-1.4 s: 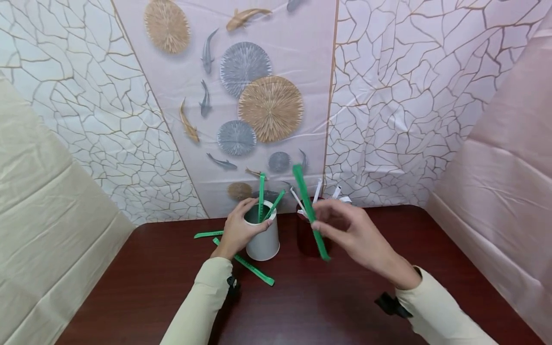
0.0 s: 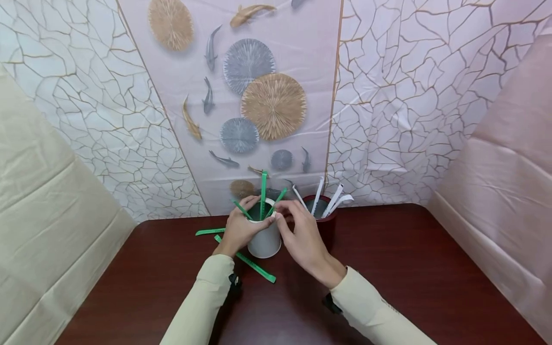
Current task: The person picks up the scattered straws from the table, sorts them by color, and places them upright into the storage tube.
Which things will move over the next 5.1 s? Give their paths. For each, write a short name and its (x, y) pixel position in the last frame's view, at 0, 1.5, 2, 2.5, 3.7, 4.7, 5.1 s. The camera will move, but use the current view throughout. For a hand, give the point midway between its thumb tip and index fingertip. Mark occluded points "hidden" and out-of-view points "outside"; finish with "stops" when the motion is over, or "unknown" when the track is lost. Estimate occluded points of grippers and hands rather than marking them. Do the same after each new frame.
green wrapped straw: (246, 261) (246, 261) (248, 261) (249, 271) (260, 198) hidden hidden
left hand: (274, 205) (254, 219) (248, 248) (247, 266) (264, 195) (226, 197) (237, 226)
right hand: (279, 211) (259, 208) stops

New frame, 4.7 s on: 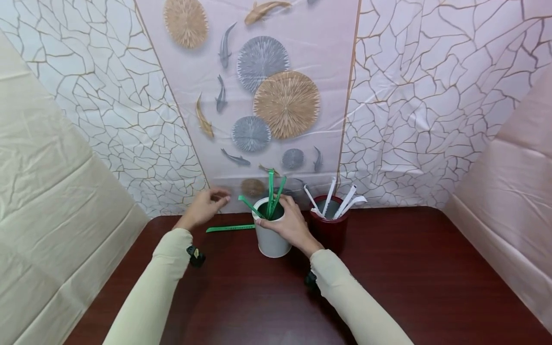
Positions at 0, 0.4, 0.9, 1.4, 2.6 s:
green wrapped straw: (232, 227) (237, 228) (237, 232) (234, 186) (260, 201)
left hand: (236, 196) (247, 224) (243, 232) (232, 196) (255, 190)

